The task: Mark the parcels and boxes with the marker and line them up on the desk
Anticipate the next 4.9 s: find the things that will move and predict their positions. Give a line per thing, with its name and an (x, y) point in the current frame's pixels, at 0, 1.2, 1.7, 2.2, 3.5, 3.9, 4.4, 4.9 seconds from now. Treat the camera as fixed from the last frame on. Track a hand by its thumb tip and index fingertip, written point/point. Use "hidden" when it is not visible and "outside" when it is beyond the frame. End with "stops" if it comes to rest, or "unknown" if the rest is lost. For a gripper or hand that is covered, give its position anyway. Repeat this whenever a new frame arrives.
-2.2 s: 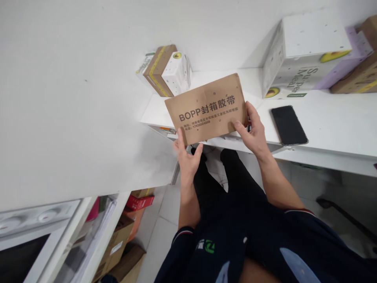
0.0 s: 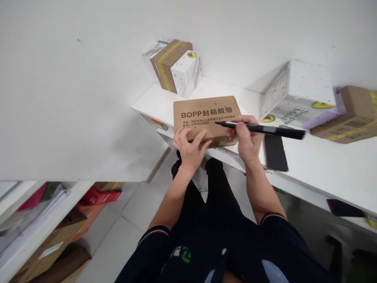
brown BOPP cardboard box: (207, 120) (212, 110) (217, 109) stops
black marker pen: (260, 129) hidden (247, 138) stops
black smartphone: (275, 153) (275, 153) (275, 153) (276, 150) (224, 155) (220, 153) (220, 148) (219, 148)
left hand: (209, 139)/(203, 133) (213, 125)/(207, 117) (212, 123)/(208, 113) (224, 158)/(227, 153) (209, 151)/(217, 146) (208, 148)/(216, 145) (203, 144)/(211, 145) (203, 143)/(211, 145)

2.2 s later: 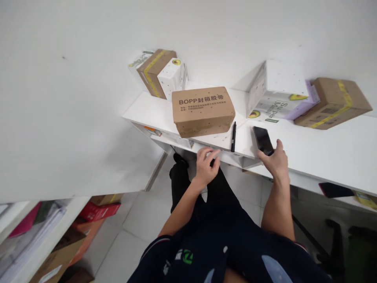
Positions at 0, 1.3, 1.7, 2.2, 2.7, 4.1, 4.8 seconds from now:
brown BOPP cardboard box: (203, 111) (203, 111) (203, 111) (203, 111) (203, 111) (204, 109) (195, 81)
black smartphone: (263, 141) (211, 149) (207, 148) (207, 144) (205, 144) (275, 146) (280, 143)
left hand: (216, 155)/(218, 149) (200, 149)/(208, 144) (198, 147)/(206, 143) (194, 143)/(202, 143) (194, 142)/(202, 143) (196, 126)/(189, 113) (205, 91)/(204, 88)
right hand: (257, 151)/(277, 141) (225, 148)/(226, 143) (220, 146)/(224, 141) (218, 146)/(221, 139) (215, 145)/(219, 139) (263, 155)/(286, 144) (269, 151)/(290, 146)

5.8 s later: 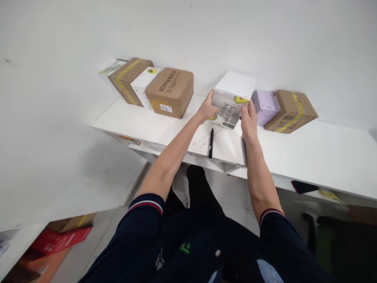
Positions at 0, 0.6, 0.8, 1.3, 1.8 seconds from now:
white avocado-print box: (232, 99) (177, 123) (176, 124) (180, 125) (178, 133)
right hand: (244, 102)/(242, 98) (173, 165)/(175, 149) (199, 139)/(200, 132) (199, 124)/(203, 122) (198, 155)/(204, 149)

